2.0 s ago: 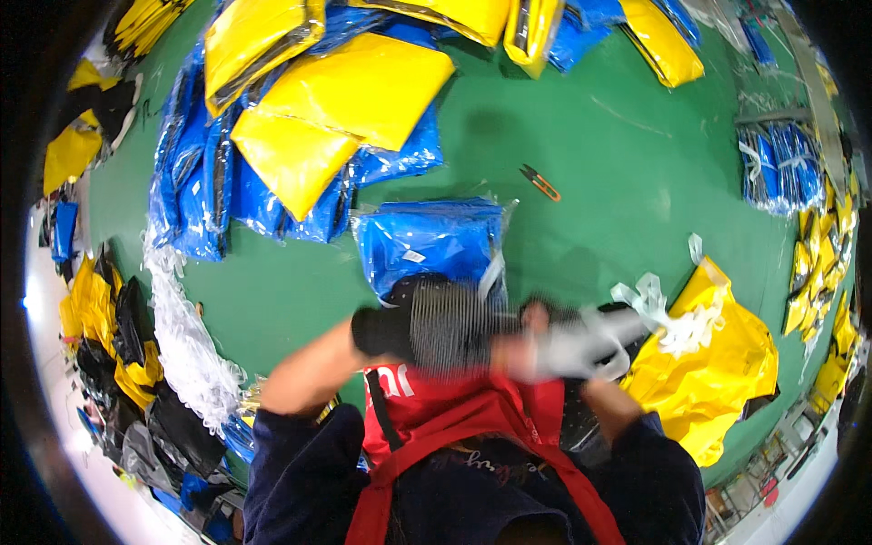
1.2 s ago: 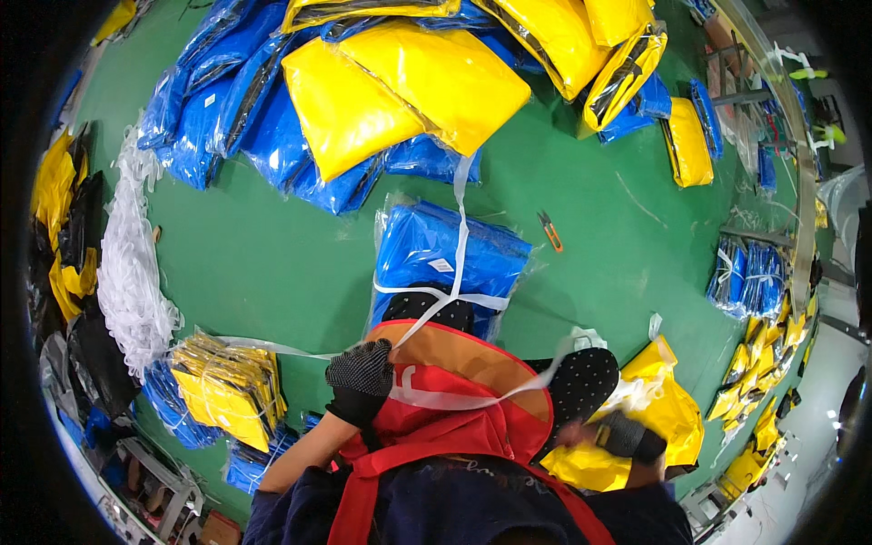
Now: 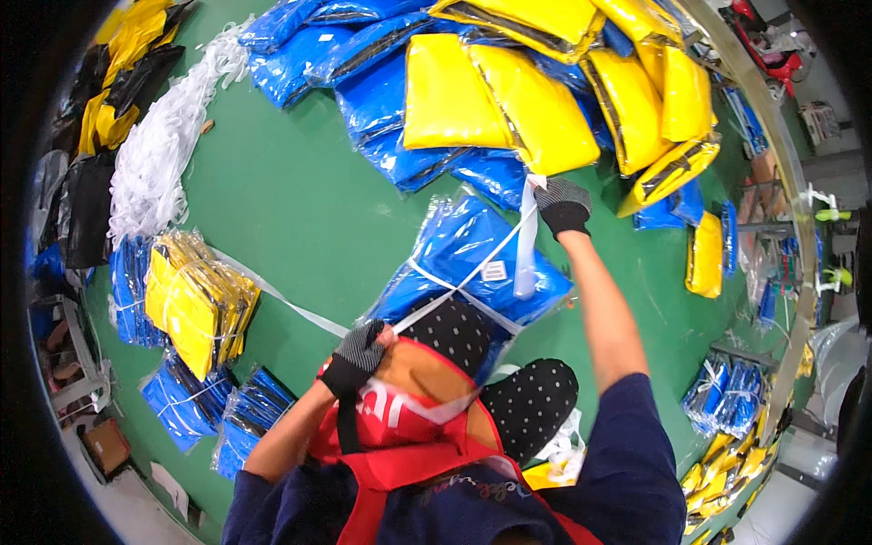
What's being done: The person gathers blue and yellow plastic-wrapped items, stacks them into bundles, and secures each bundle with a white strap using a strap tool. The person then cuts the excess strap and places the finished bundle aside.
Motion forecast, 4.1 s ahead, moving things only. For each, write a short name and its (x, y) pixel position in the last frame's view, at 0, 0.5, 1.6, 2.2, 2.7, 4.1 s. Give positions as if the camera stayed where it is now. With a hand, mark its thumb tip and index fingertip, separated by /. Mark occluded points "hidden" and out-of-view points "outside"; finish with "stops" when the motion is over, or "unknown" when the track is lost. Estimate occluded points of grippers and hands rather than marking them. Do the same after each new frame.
bundle of blue plastic-wrapped items: (470, 270) (454, 308) (463, 302) (446, 313) (465, 282) (465, 282)
white strap: (461, 286) (451, 333) (480, 326) (482, 330) (392, 356) (496, 253)
left hand: (394, 331)/(384, 347) (388, 399)/(386, 399) (382, 326)/(378, 312) (335, 356)/(341, 349) (305, 314)/(297, 316) (495, 250)/(487, 260)
right hand: (533, 182)/(546, 192) (509, 235)/(523, 242) (534, 222)/(531, 223) (532, 372)/(532, 373) (537, 367)/(536, 349) (481, 196)/(480, 212)

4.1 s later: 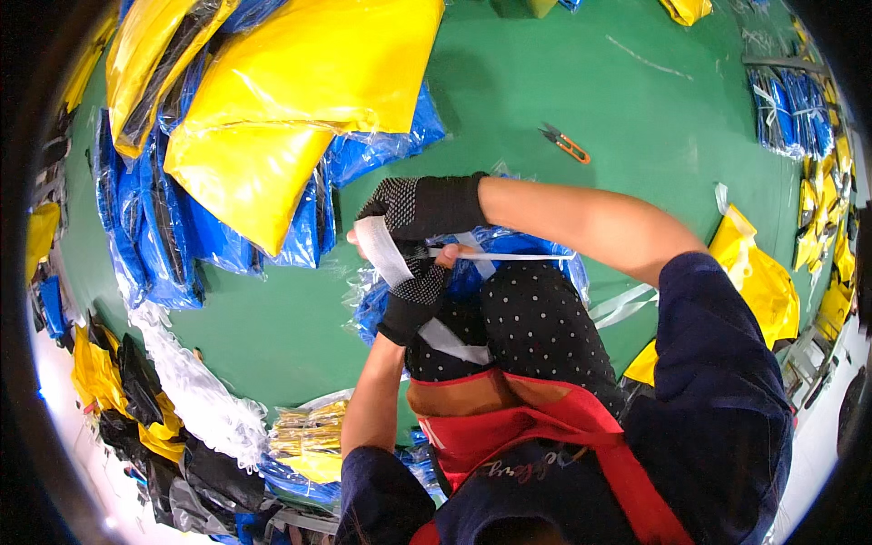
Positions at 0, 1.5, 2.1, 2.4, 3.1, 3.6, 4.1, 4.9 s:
white strap: (456, 256) (459, 332) (412, 365) (435, 369) (365, 316) (366, 327) (370, 325) (363, 308)
left hand: (454, 247)/(459, 252) (409, 338)/(401, 357) (365, 351)/(379, 344) (389, 372)/(399, 371) (369, 349)/(396, 343) (379, 340)/(387, 330) (368, 358)/(394, 364) (385, 327)/(397, 325)
right hand: (370, 241)/(392, 242) (466, 363)/(474, 357) (368, 345)/(383, 339) (376, 335)/(384, 326) (384, 360)/(379, 357) (374, 369)/(378, 358) (369, 362)/(387, 357) (318, 362)/(345, 345)

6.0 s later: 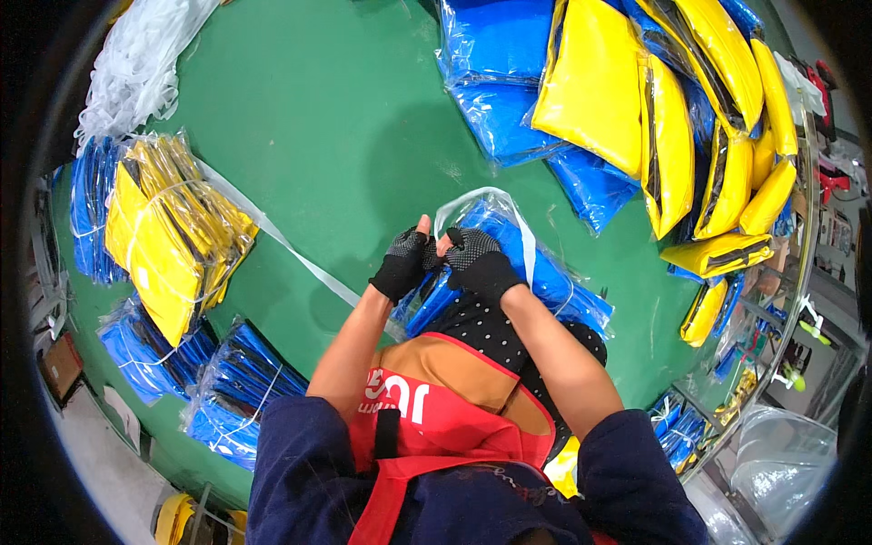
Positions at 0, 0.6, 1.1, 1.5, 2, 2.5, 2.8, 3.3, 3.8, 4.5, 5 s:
white strap: (484, 195) (446, 245) (463, 250) (453, 254) (447, 256) (437, 262) (443, 259) (496, 287) (525, 307) (433, 257) (512, 313)
orange thread snips: (601, 301) (601, 301) (601, 301) (601, 301) (601, 301) (601, 301) (601, 301) (601, 301) (601, 301) (597, 327) (593, 350)
left hand: (435, 223)/(437, 249) (433, 234)/(442, 240) (447, 271)/(444, 256) (447, 260)/(453, 256) (428, 247)/(426, 246) (408, 209)/(398, 215) (434, 208)/(418, 214) (424, 209)/(411, 198) (295, 279)/(276, 265) (314, 325)/(309, 307) (547, 342)/(555, 320)
right hand: (441, 244)/(447, 252) (444, 262)/(456, 273) (455, 277)/(458, 277) (461, 260)/(453, 246) (462, 267)/(451, 248) (461, 288)/(459, 281) (438, 277)/(444, 283) (557, 262)/(561, 262) (589, 336)/(593, 333) (586, 304)/(597, 301) (595, 356)/(602, 348)

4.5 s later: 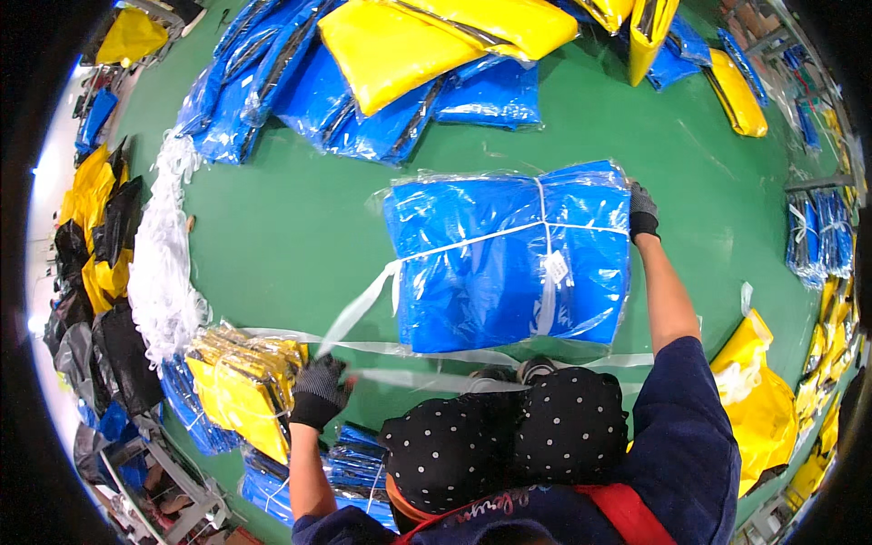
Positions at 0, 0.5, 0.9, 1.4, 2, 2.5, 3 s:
white strap: (399, 264) (459, 246) (450, 256) (390, 279) (366, 311) (369, 304) (370, 305)
orange thread snips: (637, 194) (647, 218) (581, 243) (447, 301) (405, 355) (401, 344) (390, 345)
left hand: (351, 380)/(342, 369) (553, 246)/(534, 220) (548, 254)/(530, 242) (376, 353)/(337, 326) (353, 346)/(375, 349) (357, 343)/(373, 349) (361, 346)/(380, 348)
right hand: (622, 191)/(630, 179) (644, 219)/(645, 206) (586, 242)/(591, 236) (452, 280)/(455, 318) (392, 338)/(408, 363) (389, 331)/(404, 353) (380, 331)/(395, 355)

